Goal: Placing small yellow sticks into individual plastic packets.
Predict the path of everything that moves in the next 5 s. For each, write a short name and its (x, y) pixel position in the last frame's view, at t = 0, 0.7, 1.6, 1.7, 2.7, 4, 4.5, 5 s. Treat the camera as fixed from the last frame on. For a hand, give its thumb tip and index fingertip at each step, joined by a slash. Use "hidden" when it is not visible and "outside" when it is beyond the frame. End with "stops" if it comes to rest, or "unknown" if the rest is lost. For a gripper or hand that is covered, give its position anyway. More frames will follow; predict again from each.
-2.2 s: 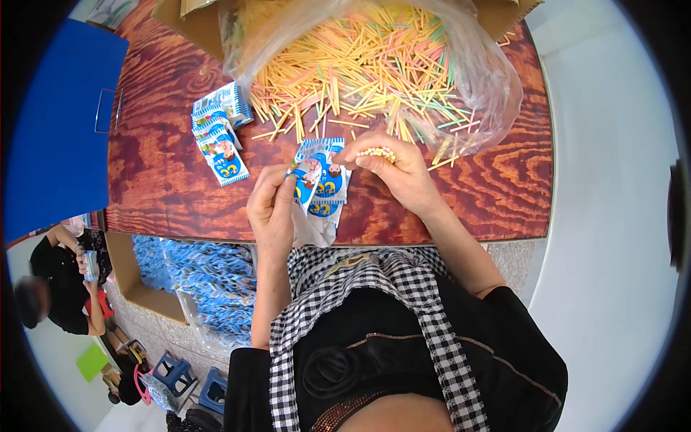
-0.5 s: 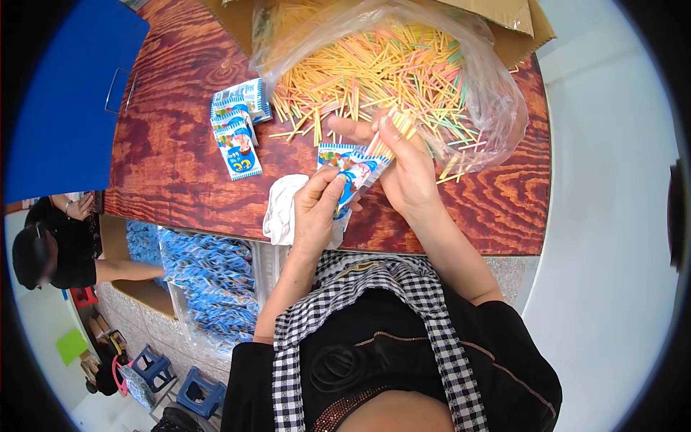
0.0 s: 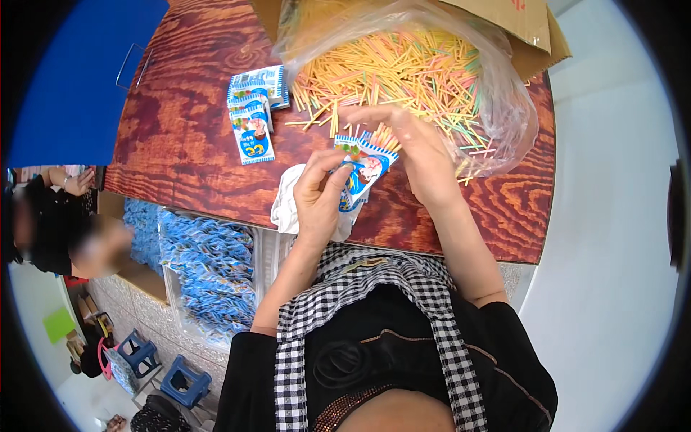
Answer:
blue and white plastic packet: (365, 173) (396, 155) (242, 131) (246, 130) (245, 138) stops
blue and white plastic packet: hidden hidden (349, 166) (349, 166) (338, 168) (329, 169) (330, 166) (339, 156)
left hand: (349, 170)/(351, 161) (362, 182)/(341, 137) (234, 122)/(219, 119) (240, 123)/(222, 118) (321, 167)/(323, 152) (314, 168)/(313, 167) (314, 167)/(314, 167) (325, 157)/(331, 155)
right hand: (386, 124)/(354, 118) (428, 119)/(431, 114) (352, 205)/(351, 197) (363, 198)/(362, 191) (348, 148)/(352, 142) (330, 83)/(351, 62) (385, 56)/(394, 47) (436, 74)/(439, 58)

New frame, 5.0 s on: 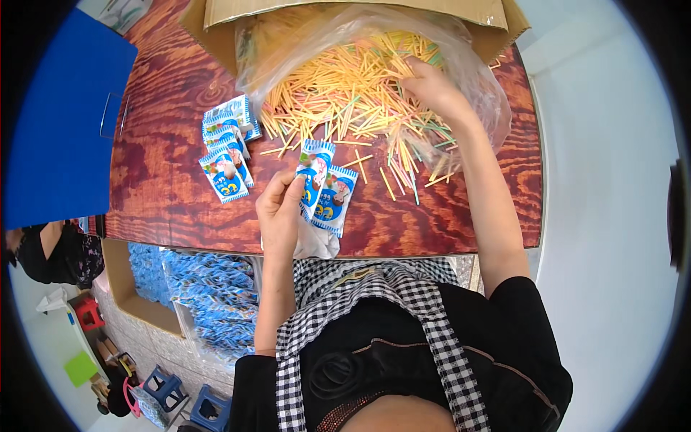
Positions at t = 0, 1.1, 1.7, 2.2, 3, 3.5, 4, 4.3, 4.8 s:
blue and white plastic packet: (313, 178) (387, 126) (345, 126) (351, 129) (305, 165) (307, 165) (367, 205) (406, 230) (300, 183)
bunch of small yellow sticks: (402, 69) (401, 143) (392, 121) (387, 135) (398, 126) (429, 87) (404, 152) (396, 178) (383, 179)
left hand: (301, 181)/(306, 178) (370, 127)/(378, 129) (340, 123)/(354, 116) (346, 147)/(351, 140) (301, 175)/(310, 173) (304, 178)/(313, 177) (348, 204)/(351, 199) (375, 220)/(374, 219) (295, 200)/(297, 194)
right hand: (398, 76)/(400, 58) (388, 118)/(377, 106) (371, 123)/(377, 110) (376, 141)/(369, 140) (384, 127)/(380, 128) (422, 87)/(421, 83) (383, 162)/(376, 163) (369, 179)/(358, 175) (365, 189)/(359, 191)

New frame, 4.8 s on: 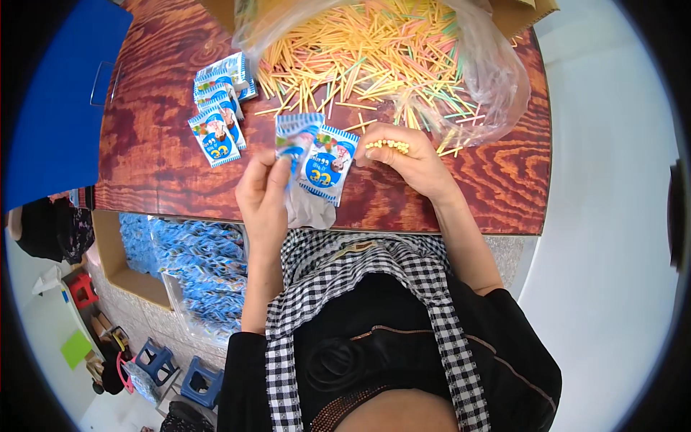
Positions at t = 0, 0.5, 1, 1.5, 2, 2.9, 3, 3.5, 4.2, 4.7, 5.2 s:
blue and white plastic packet: (296, 145) (293, 148) (281, 152) (290, 152) (310, 147) (347, 138) (351, 136) (361, 147) (357, 149) (304, 130) (355, 106)
bunch of small yellow sticks: (388, 146) (386, 151) (386, 155) (384, 157) (386, 157) (431, 60) (437, 57) (397, 97) (376, 119) hidden hidden
left hand: (289, 165)/(292, 157) (279, 157)/(281, 148) (268, 159)/(275, 149) (270, 157)/(278, 154) unknown
right hand: (367, 155)/(361, 157) (364, 157)/(358, 163) (363, 161)/(357, 165) (361, 163)/(356, 166) (362, 164)/(357, 167) (421, 60)/(420, 57) (431, 57)/(431, 51) (411, 63)/(390, 72) (387, 88)/(349, 90) (296, 115)/(303, 102) (369, 95)/(376, 94)

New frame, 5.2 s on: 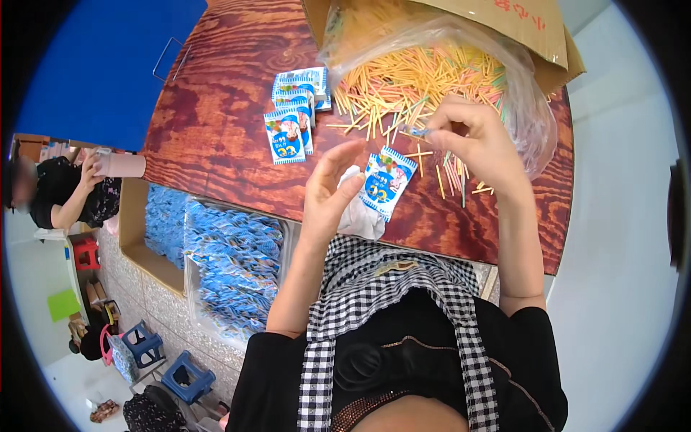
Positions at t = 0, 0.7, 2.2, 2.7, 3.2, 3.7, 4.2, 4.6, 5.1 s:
blue and white plastic packet: (419, 134) (429, 163) (311, 133) stops
blue and white plastic packet: (385, 181) (385, 181) (389, 176) (406, 173) (390, 169) (382, 176) (407, 165) (393, 160) (421, 102)
bunch of small yellow sticks: hidden hidden hidden hidden hidden hidden hidden (480, 91) (474, 114)
left hand: (365, 175)/(358, 142) (411, 187)/(394, 137) (360, 158)/(346, 131) (393, 175)/(390, 170) (369, 166)/(366, 162) (359, 170)/(359, 167) (381, 164)/(381, 156) (373, 160)/(371, 157) (403, 107)/(411, 107)
right hand: (439, 125)/(444, 125) (427, 176)/(423, 168) (409, 165)/(412, 162) (417, 167)/(421, 164) (400, 159)/(401, 152) (402, 153)/(408, 151) (454, 111)/(463, 106) (478, 98)/(481, 104) (471, 111)/(464, 116)

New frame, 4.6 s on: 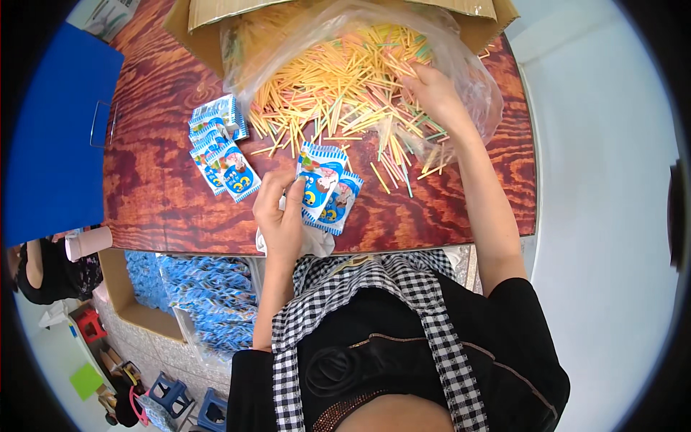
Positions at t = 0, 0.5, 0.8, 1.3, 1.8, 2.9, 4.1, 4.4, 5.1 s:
blue and white plastic packet: (318, 178) (327, 111) (406, 99) (345, 110) (342, 123) (308, 155) (294, 164) (294, 170) (312, 167)
bunch of small yellow sticks: (404, 69) (398, 100) (391, 144) (383, 113) (379, 130) (387, 140) (382, 148) (382, 151) (380, 155)
left hand: (300, 183)/(298, 179) (313, 121)/(322, 118) (381, 98)/(386, 102) (341, 106)/(351, 103) (342, 120)/(354, 112) (304, 165)/(318, 159) (284, 175)/(290, 172) (288, 174)/(290, 164) (295, 175)/(293, 165)
right hand: (402, 78)/(408, 82) (393, 98)/(387, 105) (379, 117)/(370, 119) (370, 114)/(376, 86) (361, 136)/(370, 95) (369, 141)/(356, 141) (363, 153)/(352, 150) (364, 157)/(352, 154) (363, 161)/(350, 158)

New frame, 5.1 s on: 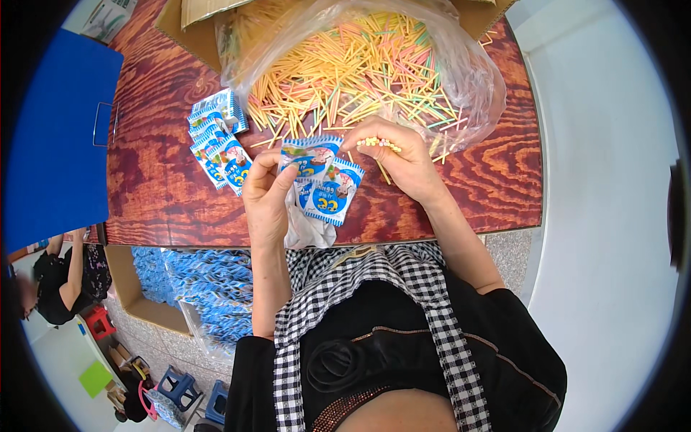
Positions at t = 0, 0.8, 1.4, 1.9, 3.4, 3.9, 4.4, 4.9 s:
blue and white plastic packet: (310, 158) (312, 160) (309, 157) (326, 143) (290, 166) (318, 163) (405, 190) (405, 214)
bunch of small yellow sticks: (379, 144) (424, 81) (401, 120) (389, 131) (375, 150) (424, 86) (391, 147) (389, 159)
left hand: (293, 166)/(291, 157) (297, 168)/(298, 157) (296, 165)/(301, 152) (310, 152)/(318, 144) (281, 177)/(283, 170) (308, 168)/(311, 164) (384, 175)/(386, 171) (381, 200)/(385, 200)
right hand: (361, 150)/(348, 148) (413, 78)/(416, 70) (384, 122)/(373, 122) (369, 134)/(360, 134) (357, 153)/(349, 153) (409, 86)/(406, 85) (374, 143)/(354, 133) (367, 166)/(363, 160)

